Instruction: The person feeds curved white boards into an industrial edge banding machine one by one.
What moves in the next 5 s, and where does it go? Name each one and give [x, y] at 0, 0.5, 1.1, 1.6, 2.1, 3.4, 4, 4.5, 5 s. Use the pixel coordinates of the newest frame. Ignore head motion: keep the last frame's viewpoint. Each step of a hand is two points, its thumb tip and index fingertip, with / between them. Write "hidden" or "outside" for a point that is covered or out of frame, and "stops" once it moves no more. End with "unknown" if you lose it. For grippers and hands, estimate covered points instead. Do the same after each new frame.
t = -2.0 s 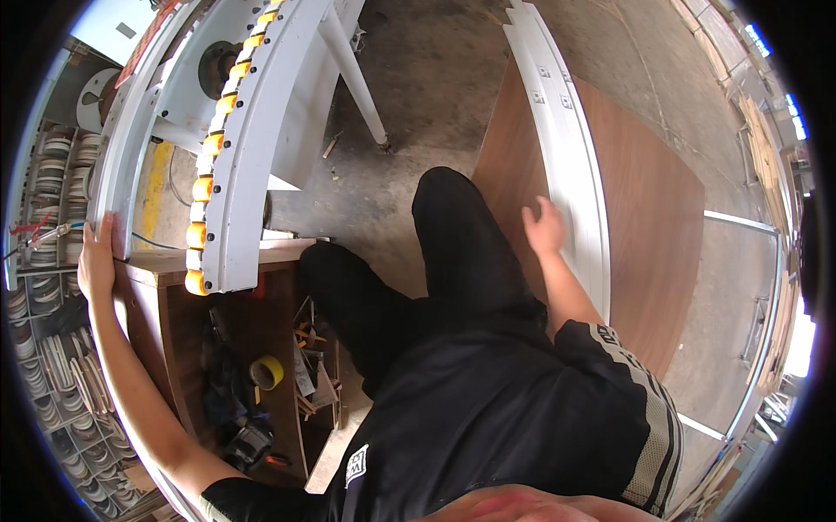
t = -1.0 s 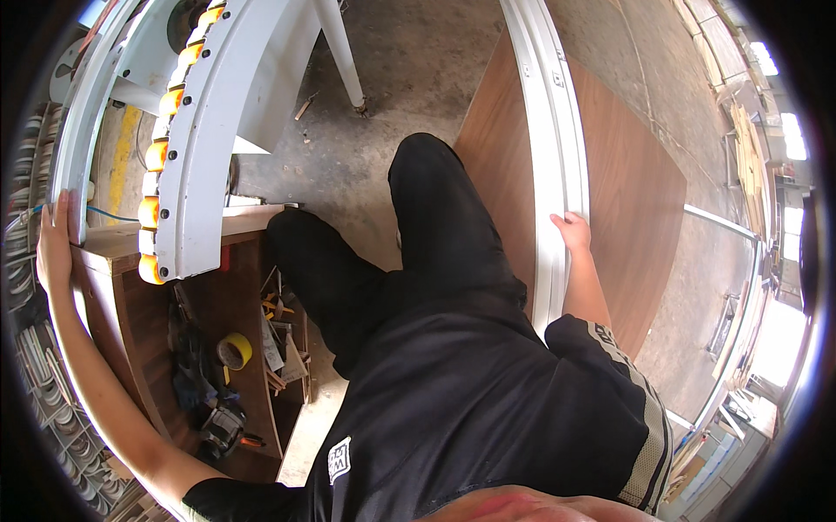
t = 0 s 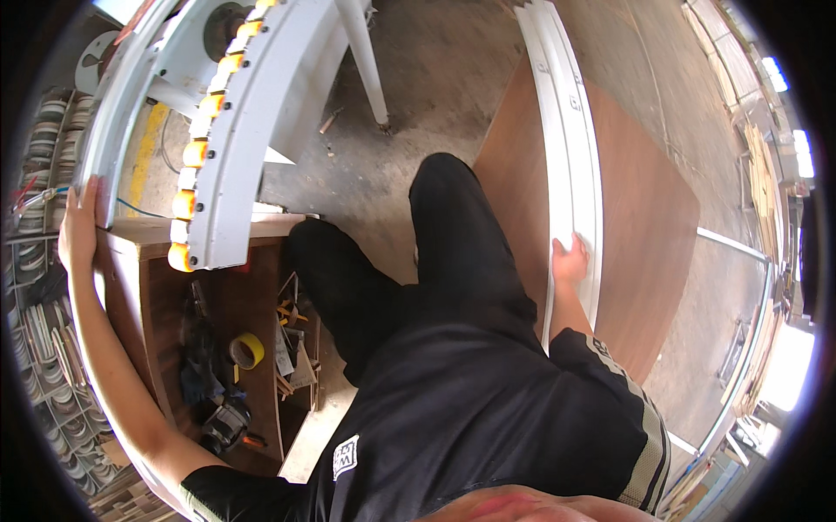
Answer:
long white board: [99, 124] [115, 121] [113, 120] [126, 84] [135, 63] hidden hidden hidden hidden
long white board: hidden hidden [572, 196] [579, 237] [585, 201] hidden [130, 283] [115, 278] [95, 314]
left hand: [91, 190]/[76, 186] [105, 172]/[81, 184] stops
right hand: [556, 243]/[575, 235] [561, 239]/[580, 231] [561, 241]/[582, 231] [559, 307]/[576, 308] [583, 258]/[594, 254] unknown

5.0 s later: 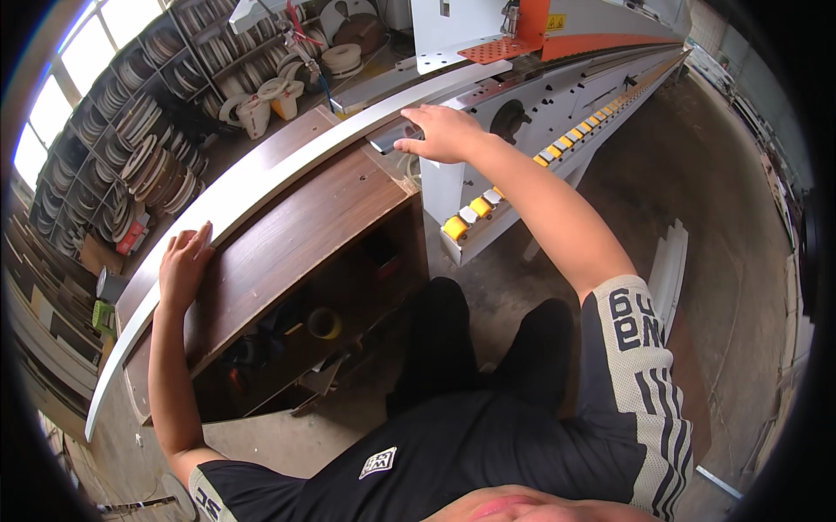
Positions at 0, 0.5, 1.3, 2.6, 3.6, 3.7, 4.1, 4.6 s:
long white board: [274, 174] [278, 159] [302, 148] [296, 137] [319, 130] [327, 124] [350, 116] [371, 107]
left hand: [209, 252]/[208, 224] [208, 240]/[208, 215] [277, 179]/[274, 160] [384, 123]/[338, 99] [378, 119]/[335, 99] stops
right hand: [399, 144]/[411, 110] [375, 141]/[407, 99] [424, 106]/[456, 73] [415, 111]/[418, 99] [534, 328]/[557, 308] [534, 325]/[557, 304] [535, 322]/[555, 303] [538, 319]/[558, 303]

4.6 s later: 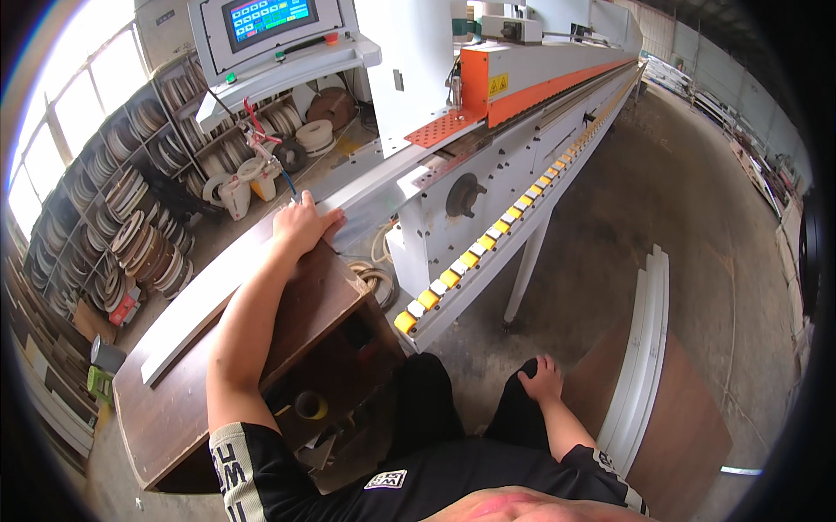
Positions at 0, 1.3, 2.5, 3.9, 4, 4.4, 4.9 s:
long white board: [333, 201] [382, 167] [426, 146] hidden hidden hidden hidden
long white board: hidden [618, 467] [694, 411] [439, 314] [427, 313] [366, 303] [282, 279]
left hand: [341, 211]/[302, 193] [323, 207]/[295, 188] [327, 203]/[304, 198] [328, 324]/[365, 279] [284, 350]/[299, 302] [259, 388]/[244, 336] [229, 340]/[230, 314]
right hand: [521, 376]/[539, 357] [592, 482]/[611, 481] [681, 452]/[695, 446] [537, 294]/[535, 249] [572, 260]/[564, 231] [533, 215]/[520, 196] [377, 239]/[385, 213]

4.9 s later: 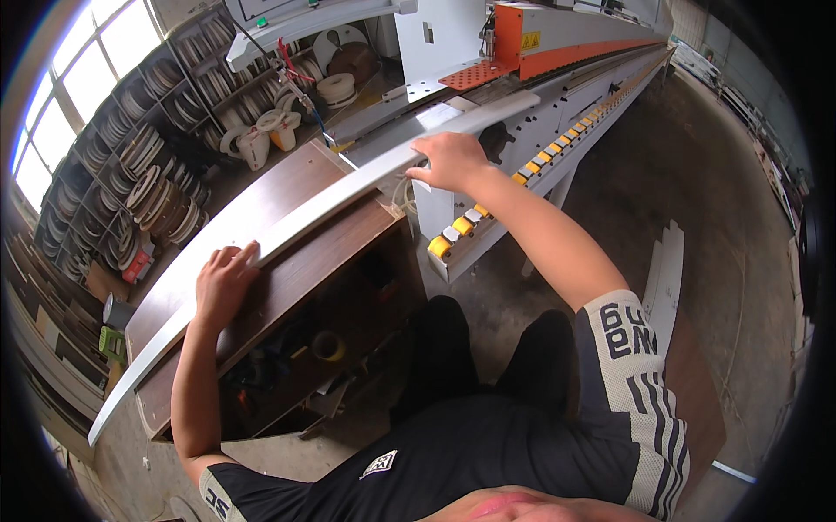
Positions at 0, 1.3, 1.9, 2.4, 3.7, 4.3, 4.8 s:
long white board: [313, 209] [363, 158] [335, 162] [295, 171] [293, 168] [303, 159] [303, 166]
left hand: [253, 272]/[256, 244] [232, 247]/[236, 228] [298, 193]/[301, 179] [371, 148]/[332, 138] [380, 149]/[336, 139] stops
right hand: [411, 174]/[419, 150] [375, 166]/[400, 127] [405, 139]/[426, 104] [481, 189]/[483, 166] [548, 318]/[564, 304] [546, 317]/[561, 304] [547, 317]/[557, 310]

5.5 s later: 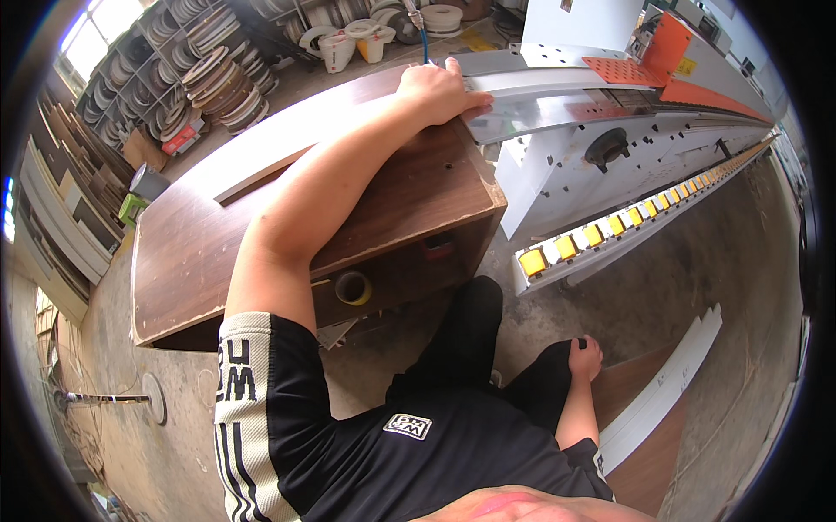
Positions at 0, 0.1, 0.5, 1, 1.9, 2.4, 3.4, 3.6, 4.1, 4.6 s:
long white board: [464, 84] [478, 83] [515, 81] [557, 80] [725, 190] [725, 190] hidden hidden hidden hidden
long white board: hidden hidden hidden hidden [576, 447] [556, 446] [699, 516] hidden [747, 453] [602, 341]
left hand: [491, 100]/[443, 74] [490, 99]/[442, 72] [490, 102]/[441, 68] [487, 101]/[436, 70] [454, 81]/[431, 57] [450, 79]/[430, 56] [458, 82]/[438, 67] [466, 83]/[459, 56] unknown
right hand: [576, 340]/[587, 335] [577, 340]/[587, 335] [576, 342]/[588, 336] [577, 340]/[587, 337] [538, 465]/[552, 474] [519, 465]/[528, 476] unknown

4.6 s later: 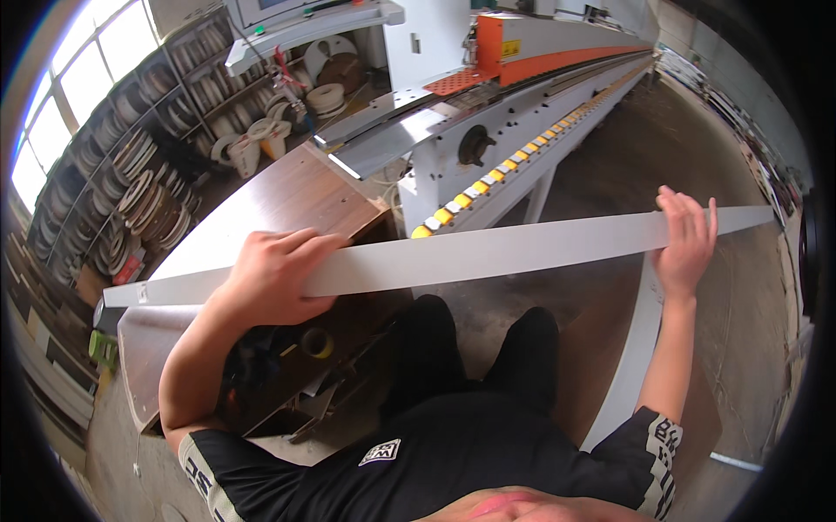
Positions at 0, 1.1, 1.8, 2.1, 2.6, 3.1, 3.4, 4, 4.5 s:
long white board: [483, 252] [272, 205] [277, 184] [288, 185] [281, 192] [275, 189] [274, 193] [275, 189] [284, 179]
left hand: [325, 295]/[343, 245] [228, 269]/[224, 238] [233, 241]/[229, 220] [236, 241]/[228, 221] [234, 243]/[226, 224] [235, 243]/[224, 226] [234, 242]/[224, 225] [216, 260]/[207, 238] [235, 234]/[233, 217]
right hand: [662, 219]/[661, 196] [385, 163]/[392, 141] [359, 167]/[390, 123] [368, 158]/[392, 122] [360, 167]/[378, 143] [359, 167]/[376, 143] [358, 168]/[377, 143] [352, 176]/[375, 134] [371, 143]/[401, 113]

